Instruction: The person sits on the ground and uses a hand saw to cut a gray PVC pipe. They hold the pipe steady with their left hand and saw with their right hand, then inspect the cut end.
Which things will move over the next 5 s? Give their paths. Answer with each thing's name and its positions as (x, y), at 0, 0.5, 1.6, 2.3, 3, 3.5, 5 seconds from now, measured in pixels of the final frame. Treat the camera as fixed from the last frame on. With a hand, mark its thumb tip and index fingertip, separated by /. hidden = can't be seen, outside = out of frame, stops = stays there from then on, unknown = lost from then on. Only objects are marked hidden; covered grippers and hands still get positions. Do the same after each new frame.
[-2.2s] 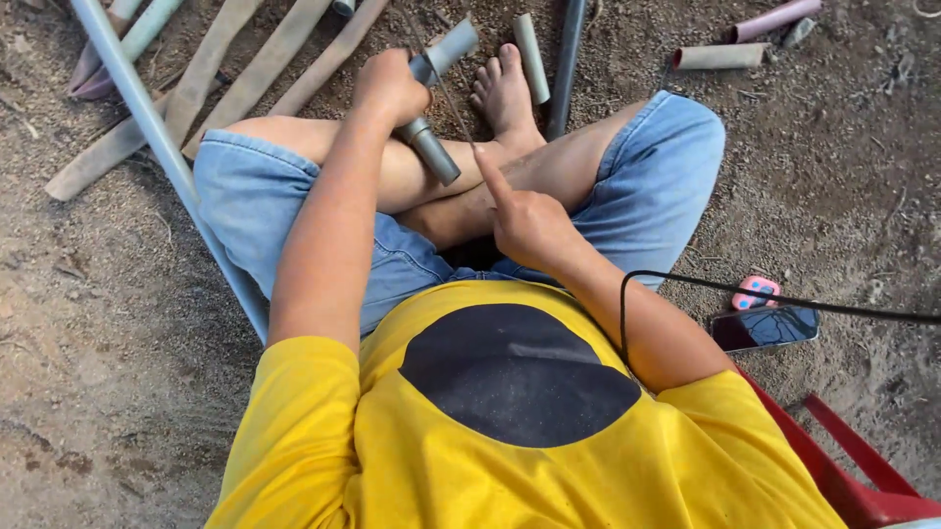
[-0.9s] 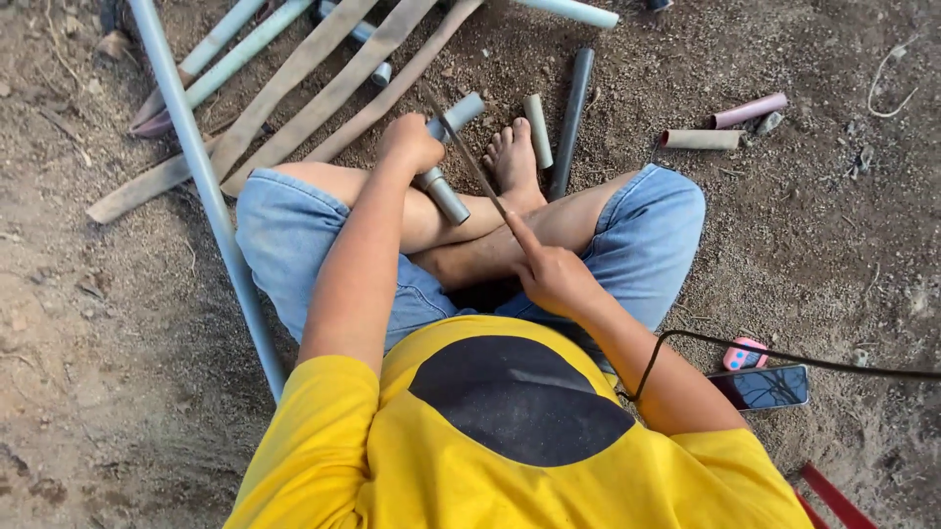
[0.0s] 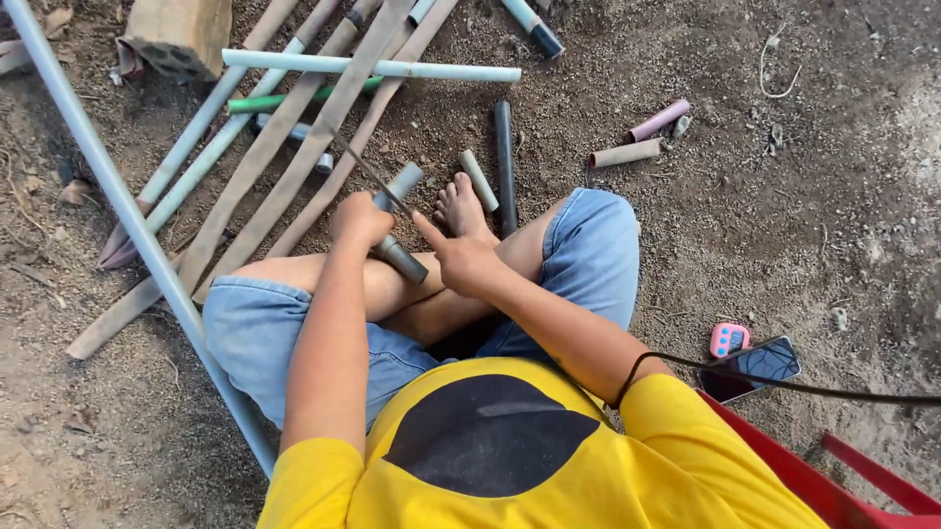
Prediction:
gray PVC pipe with elbow joint: (382, 201) (375, 189) (358, 175) (343, 174) (334, 172) (354, 181) (355, 175)
hand saw: (382, 185) (371, 173) (376, 192) (380, 199) (395, 200) (421, 227) (390, 187)
left hand: (379, 224)/(379, 213) (370, 213)/(369, 206) (359, 193)/(355, 188) (349, 191)/(334, 182) (338, 197)/(322, 169) (355, 197)/(343, 181) (368, 196)/(367, 175)
right hand: (430, 238)/(428, 194) (421, 240)/(426, 191) (450, 262)/(422, 226) (454, 275)/(427, 243) (459, 272)/(439, 236) (485, 298)/(463, 260) (445, 253)/(418, 216)

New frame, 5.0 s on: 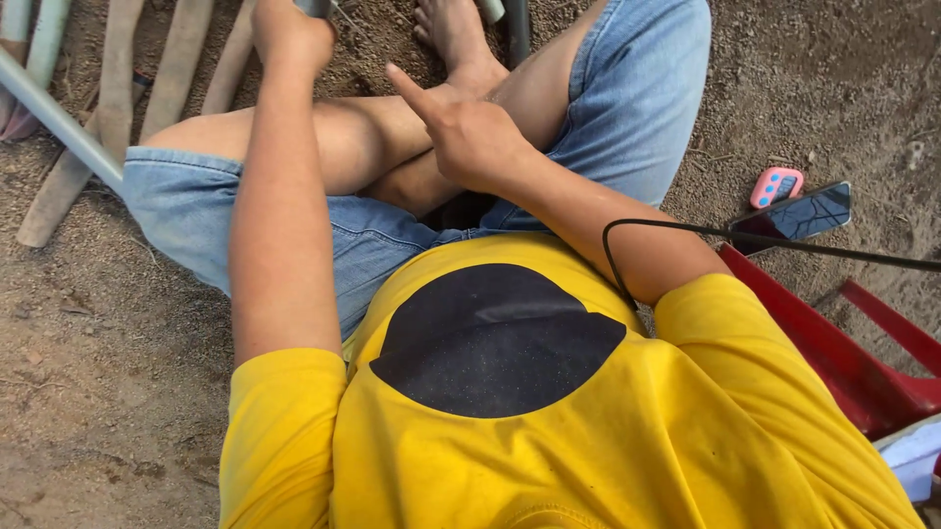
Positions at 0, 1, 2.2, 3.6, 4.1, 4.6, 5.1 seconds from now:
hand saw: (353, 26) (348, 34) (369, 57) (341, 35) (318, 46) (323, 41) (343, 42)
left hand: (335, 41)/(330, 6) (320, 47)/outside (322, 27)/(312, 3) (322, 51)/(320, 36) (325, 37)/(319, 11) (322, 42)/(310, 17) (324, 46)/(316, 24)
right hand: (442, 126)/(399, 72) (441, 135)/(401, 81) (443, 155)/(416, 102) (426, 127)/(391, 75) (383, 113)/(407, 36) (380, 99)/outside (402, 96)/outside

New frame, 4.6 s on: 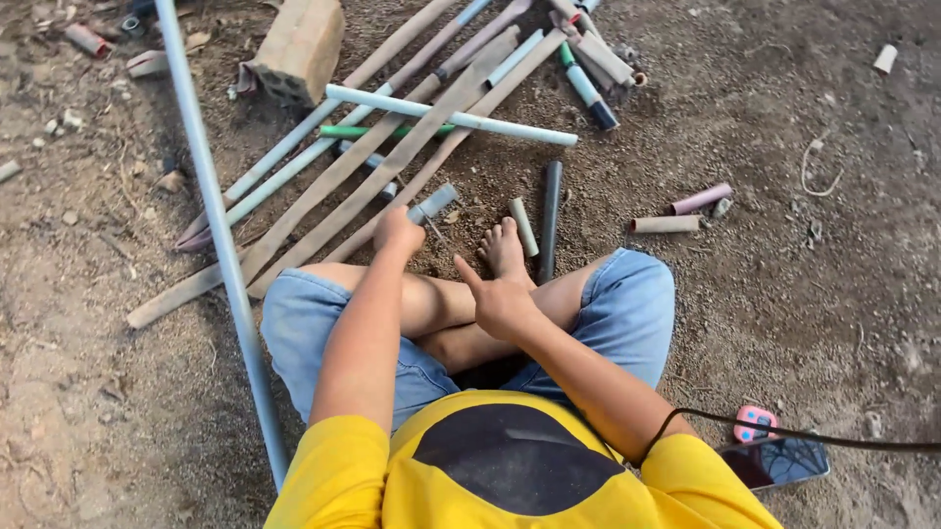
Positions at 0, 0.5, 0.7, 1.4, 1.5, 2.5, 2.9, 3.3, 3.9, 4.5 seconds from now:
hand saw: (435, 231) (443, 234) (442, 235) (445, 233) (455, 235) (447, 206) (452, 213) (477, 211) (451, 205) (447, 206)
left hand: (415, 232)/(409, 218) (416, 235)/(412, 222) (413, 232)/(413, 222) (419, 231)/(417, 216) (426, 234)/(415, 218) (403, 190)/(405, 182) (409, 201)/(407, 186) (433, 206)/(423, 191) (433, 206)/(423, 198) (417, 194)/(408, 190)
right hand: (461, 268)/(504, 223) (471, 271)/(513, 219) (468, 271)/(514, 221) (488, 297)/(488, 249) (484, 278)/(515, 226) (497, 294)/(485, 256) (498, 299)/(487, 260) (499, 292)/(503, 249) (489, 284)/(476, 238) (507, 300)/(488, 259)

